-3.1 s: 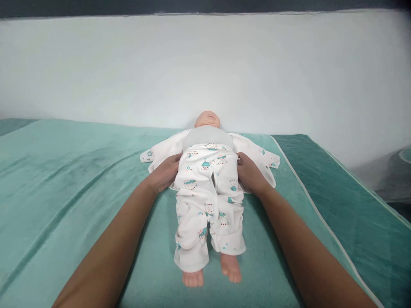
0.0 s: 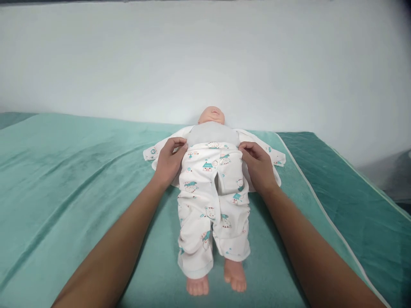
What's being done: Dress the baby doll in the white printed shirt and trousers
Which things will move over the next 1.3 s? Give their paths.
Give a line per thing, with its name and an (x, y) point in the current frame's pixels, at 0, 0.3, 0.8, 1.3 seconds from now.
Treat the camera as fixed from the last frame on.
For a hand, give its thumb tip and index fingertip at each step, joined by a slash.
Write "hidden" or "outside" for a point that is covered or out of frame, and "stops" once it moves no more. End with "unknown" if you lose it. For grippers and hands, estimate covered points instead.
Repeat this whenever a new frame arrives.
left hand: (187, 146)/(187, 143) (198, 154)/(199, 147) (195, 146)/(193, 148) (198, 127)/(195, 131)
right hand: (240, 151)/(240, 150) (235, 157)/(236, 152) (232, 157)/(234, 158) (226, 132)/(229, 138)

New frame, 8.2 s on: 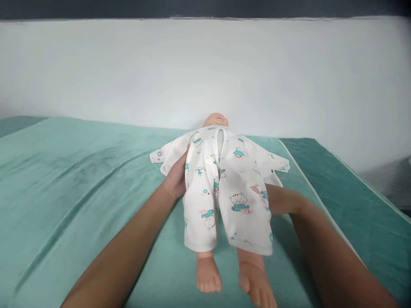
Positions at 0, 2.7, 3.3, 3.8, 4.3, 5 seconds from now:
white printed trousers: (223, 185) (216, 196) (219, 198) (218, 197) (220, 194) (220, 193)
left hand: (196, 146)/(209, 145) (194, 161)/(201, 163) (205, 190)/(212, 180) (211, 195)/(216, 177) (213, 188)/(210, 166) (211, 188)/(204, 160)
right hand: (241, 211)/(226, 200) (256, 275)/(282, 299) (252, 192)/(240, 194) (242, 199)/(234, 201) (248, 192)/(249, 195) (252, 184)/(263, 192)

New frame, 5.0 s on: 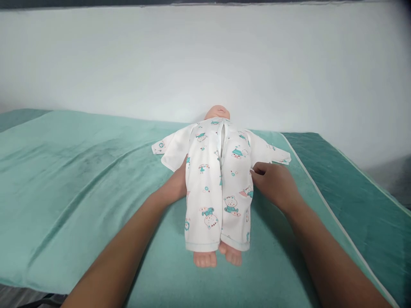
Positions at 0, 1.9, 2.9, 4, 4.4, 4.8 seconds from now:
white printed trousers: (218, 181) (213, 212) stops
white printed shirt: (261, 151) (255, 152) (238, 155) (213, 156) stops
right hand: (250, 173)/(261, 181) (269, 173)/(256, 173) (251, 154)/(252, 166) (221, 125)/(227, 133) (222, 117)/(225, 124) (222, 124)/(221, 127)

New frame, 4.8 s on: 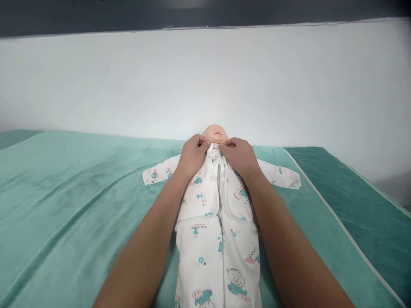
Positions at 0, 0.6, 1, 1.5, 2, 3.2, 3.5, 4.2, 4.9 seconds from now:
left hand: (210, 142)/(210, 146) (212, 143)/(211, 146) (213, 146)/(213, 145) (218, 147)/(218, 142) (214, 153)/(215, 142) (215, 163)/(215, 165) (216, 163)/(214, 166) (220, 160)/(218, 164) (222, 164)/(215, 166)
right hand: (223, 148)/(222, 150) (218, 144)/(216, 145) (214, 149)/(216, 148) (216, 158)/(216, 152) (213, 157)/(215, 147) (231, 170)/(230, 171) (229, 162)/(231, 167) (221, 164)/(222, 163) (215, 175)/(219, 166)

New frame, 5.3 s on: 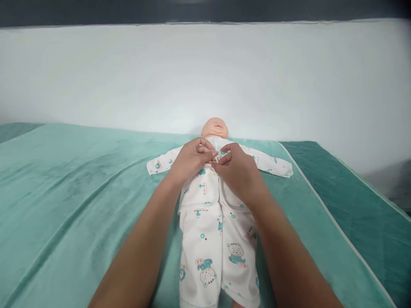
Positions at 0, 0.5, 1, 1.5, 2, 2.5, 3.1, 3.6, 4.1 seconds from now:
left hand: (220, 155)/(214, 152) (219, 165)/(215, 171) (219, 176)/(213, 179) (220, 174)/(214, 176) (224, 169)/(220, 170) (223, 170)/(216, 167) (227, 171)/(215, 172) (227, 173)/(214, 168) (221, 172)/(211, 169)
right hand: (216, 164)/(220, 156) (225, 181)/(229, 184) (228, 192)/(224, 185) (228, 183)/(235, 186) (222, 172)/(226, 174) (221, 177)/(224, 171) (217, 185)/(219, 175) (214, 182)/(215, 172) (214, 180)/(214, 171)

